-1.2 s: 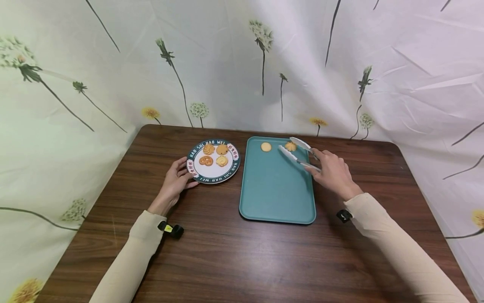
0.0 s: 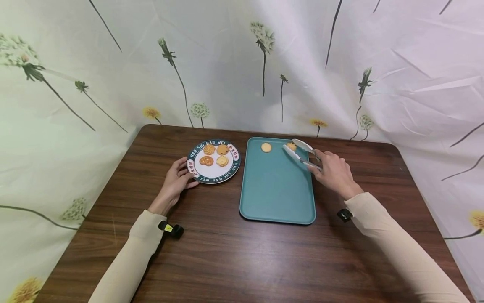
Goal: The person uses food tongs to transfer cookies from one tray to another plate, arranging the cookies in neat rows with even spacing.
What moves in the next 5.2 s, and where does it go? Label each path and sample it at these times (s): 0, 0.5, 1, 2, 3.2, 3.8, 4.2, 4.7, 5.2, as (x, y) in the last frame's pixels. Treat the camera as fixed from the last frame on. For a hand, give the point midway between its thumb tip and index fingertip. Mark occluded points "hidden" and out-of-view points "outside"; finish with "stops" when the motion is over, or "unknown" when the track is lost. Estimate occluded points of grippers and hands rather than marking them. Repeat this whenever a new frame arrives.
white-tipped food tongs: (304, 157) (304, 157) (303, 157) (302, 158) (294, 159) (286, 158) (278, 158) (272, 160) (261, 161)
golden ridged cookie: (291, 147) (291, 147) (290, 147) (289, 149) (281, 149) (272, 150) (264, 150) (257, 152) (245, 154)
right hand: (301, 158) (301, 159) (300, 161) (300, 162) (293, 162) (284, 163) (277, 163) (270, 164) (260, 166)

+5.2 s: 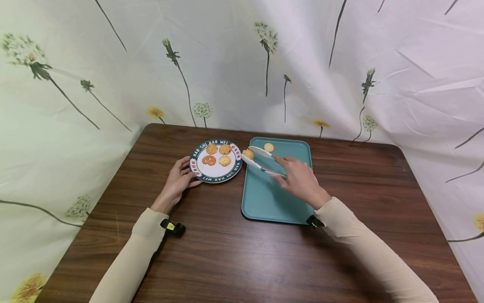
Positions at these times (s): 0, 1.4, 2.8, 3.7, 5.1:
white-tipped food tongs: (263, 161) (238, 173) (225, 176) (222, 176) (220, 176)
golden ridged cookie: (248, 154) (222, 167) (209, 171) (205, 170) (204, 170)
right hand: (262, 166) (237, 176) (223, 180) (220, 180) (218, 178)

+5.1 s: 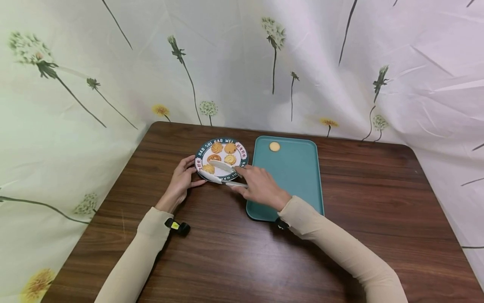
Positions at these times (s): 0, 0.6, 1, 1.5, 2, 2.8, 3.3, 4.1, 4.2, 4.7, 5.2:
white-tipped food tongs: (225, 175) (225, 175) (225, 175) (231, 178) (242, 178) (261, 166) (276, 161) (288, 156) stops
right hand: (223, 178) (222, 178) (224, 179) (231, 182) (240, 181) (260, 170) (273, 164) (284, 160) stops

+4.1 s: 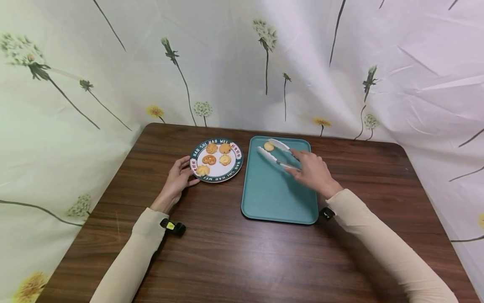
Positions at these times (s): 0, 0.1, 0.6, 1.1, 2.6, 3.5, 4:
white-tipped food tongs: (281, 156) (282, 156) (284, 156) (284, 156) (285, 157) (279, 159) (272, 162)
pale round cookie: (269, 146) (269, 146) (269, 147) (269, 146) (269, 147) (263, 150) (255, 152)

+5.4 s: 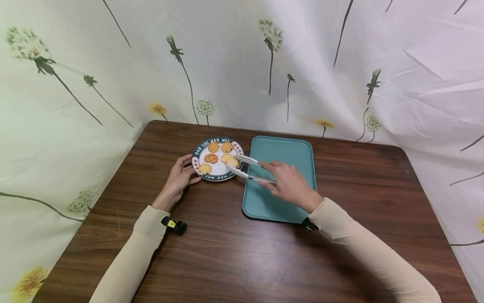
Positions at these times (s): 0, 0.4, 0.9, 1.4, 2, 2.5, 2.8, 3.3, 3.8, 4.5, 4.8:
white-tipped food tongs: (250, 169) (244, 172) (241, 173) (241, 174) (240, 174) (240, 173) (240, 173) (241, 173) (251, 170) (274, 164) (290, 163)
pale round cookie: (232, 162) (226, 166) (223, 168) stops
right hand: (249, 173) (243, 175) (240, 177) (239, 177) (237, 177) (237, 176) (238, 176) (239, 177) (250, 174) (273, 166) (287, 167)

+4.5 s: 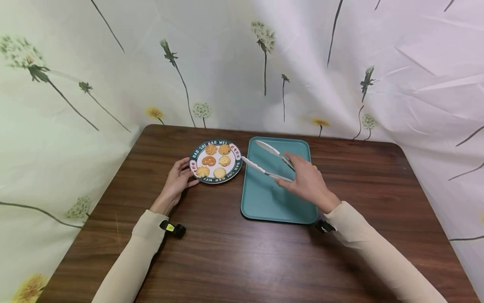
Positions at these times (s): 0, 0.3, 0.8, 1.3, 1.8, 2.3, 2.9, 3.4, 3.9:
white-tipped food tongs: (271, 163) (287, 162) (304, 161) (319, 161) (328, 164) (333, 166) stops
right hand: (270, 165) (284, 166) (303, 165) (317, 165) (325, 168) (329, 169) (327, 170) (329, 174) (331, 175)

